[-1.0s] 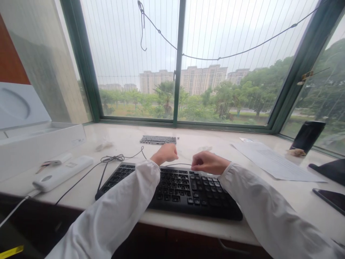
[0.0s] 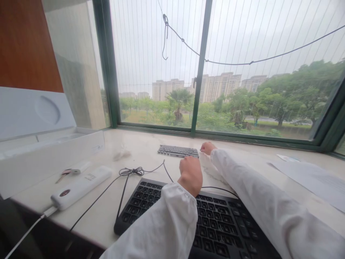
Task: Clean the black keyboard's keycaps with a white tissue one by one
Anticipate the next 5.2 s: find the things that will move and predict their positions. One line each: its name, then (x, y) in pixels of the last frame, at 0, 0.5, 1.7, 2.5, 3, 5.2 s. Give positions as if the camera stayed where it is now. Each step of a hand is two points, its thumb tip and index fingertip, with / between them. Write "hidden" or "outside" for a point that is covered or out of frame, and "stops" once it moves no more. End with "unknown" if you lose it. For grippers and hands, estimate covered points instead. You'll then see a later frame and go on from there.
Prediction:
white tissue: (209, 167) (209, 167) (235, 173) (237, 181) (252, 170) (254, 191)
black keycap: (205, 152) (210, 152) (222, 162) (228, 162) (224, 160) (225, 177)
left hand: (199, 169)/(197, 169) (213, 163)/(210, 153) (238, 170)/(230, 163) (245, 174)/(235, 163) (234, 167)/(234, 162) (230, 181)/(221, 180)
right hand: (201, 151)/(201, 151) (213, 155)/(209, 157) (237, 167)/(229, 166) (242, 166)/(230, 163) (248, 157)/(250, 157) (234, 187)/(231, 183)

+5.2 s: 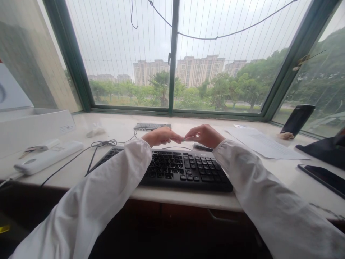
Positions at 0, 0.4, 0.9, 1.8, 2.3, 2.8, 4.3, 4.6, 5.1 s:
black keycap: (184, 139) (184, 148) (186, 152) stops
left hand: (184, 138)/(179, 140) (184, 149)/(182, 149) (186, 152)/(183, 151) (186, 153)/(183, 152) (185, 153)/(184, 151) (185, 152)/(183, 151) (178, 141)/(177, 140) (175, 139)/(174, 139) (172, 137)/(172, 137)
right hand: (185, 141)/(185, 140) (186, 149)/(186, 150) (186, 152)/(188, 153) (186, 153)/(186, 151) (185, 153)/(185, 151) (186, 153)/(186, 152) (190, 140)/(189, 139) (187, 151)/(186, 151) (187, 153)/(186, 153)

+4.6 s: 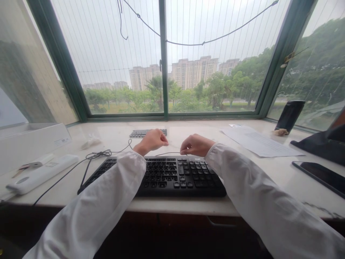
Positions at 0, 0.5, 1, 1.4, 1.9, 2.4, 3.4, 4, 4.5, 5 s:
left hand: (169, 145)/(168, 144) (167, 143)/(166, 143) (166, 143)/(166, 144) (165, 139)/(165, 141) (158, 165)/(160, 166) (150, 195)/(153, 191) (154, 186)/(156, 184) (121, 174)/(127, 185) (123, 171)/(121, 190) (123, 172)/(122, 190)
right hand: (181, 156)/(180, 156) (182, 158)/(181, 158) (179, 158)/(179, 158) (179, 156)/(179, 156) (184, 163)/(184, 161) (182, 170)/(180, 167) (179, 176)/(177, 174) (179, 141)/(181, 142) (165, 135)/(166, 135) (165, 135)/(166, 137)

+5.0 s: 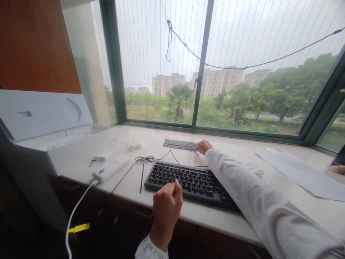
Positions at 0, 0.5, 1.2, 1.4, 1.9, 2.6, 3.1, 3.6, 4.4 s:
white tissue: (253, 170) (253, 170) (253, 170) (253, 170) (253, 170) (225, 163) (225, 165) (227, 162) (228, 157)
black keycap: hidden hidden (218, 157) (218, 156) (213, 158) (218, 157) (221, 157) (224, 153) (224, 152)
left hand: (177, 182)/(176, 198) (176, 182)/(175, 199) (220, 158)/(219, 153) (220, 159)/(220, 156) (211, 160)/(213, 157) (218, 160)/(219, 157) (223, 160)/(220, 156) (226, 155)/(224, 151) (226, 153)/(222, 151)

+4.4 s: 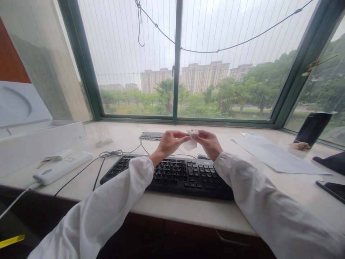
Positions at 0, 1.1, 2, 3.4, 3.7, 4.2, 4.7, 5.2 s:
white tissue: (191, 141) (192, 138) (202, 146) (207, 147) stops
black keycap: (190, 137) hidden (182, 139) (173, 180) (172, 179) (172, 182) (171, 185) (171, 184)
left hand: (191, 138)/(189, 137) (186, 132)/(187, 134) (183, 142)/(185, 139) (172, 181)/(174, 179) (171, 181)/(174, 180) (171, 183)/(174, 181) (166, 187)/(173, 188) (167, 186)/(171, 189)
right hand: (192, 135)/(190, 132) (192, 132)/(192, 127) (201, 139)/(199, 140) (175, 180)/(175, 180) (175, 181)/(175, 180) (174, 182)/(174, 181) stops

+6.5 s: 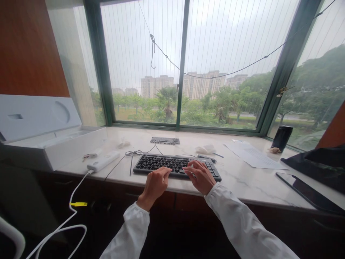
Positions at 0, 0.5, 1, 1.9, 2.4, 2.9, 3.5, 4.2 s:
white tissue: (205, 150) (205, 150) (205, 150) (205, 150) (205, 150) (205, 150) (200, 151) (192, 146)
black keycap: hidden hidden hidden (177, 139) (188, 138) (186, 141) (189, 143) (188, 142)
left hand: (169, 171)/(173, 170) (164, 169)/(168, 167) (164, 169)/(168, 168) (164, 167)/(169, 166) (188, 142)/(189, 136) (187, 143)/(188, 141) (188, 145)/(189, 142) (190, 142)/(190, 140)
right hand: (186, 172)/(183, 172) (185, 148)/(186, 150) (176, 142)/(177, 142) (178, 139)/(178, 142) (190, 139)/(190, 142) (197, 144)/(197, 143) (201, 150)/(200, 150) (191, 140)/(188, 139)

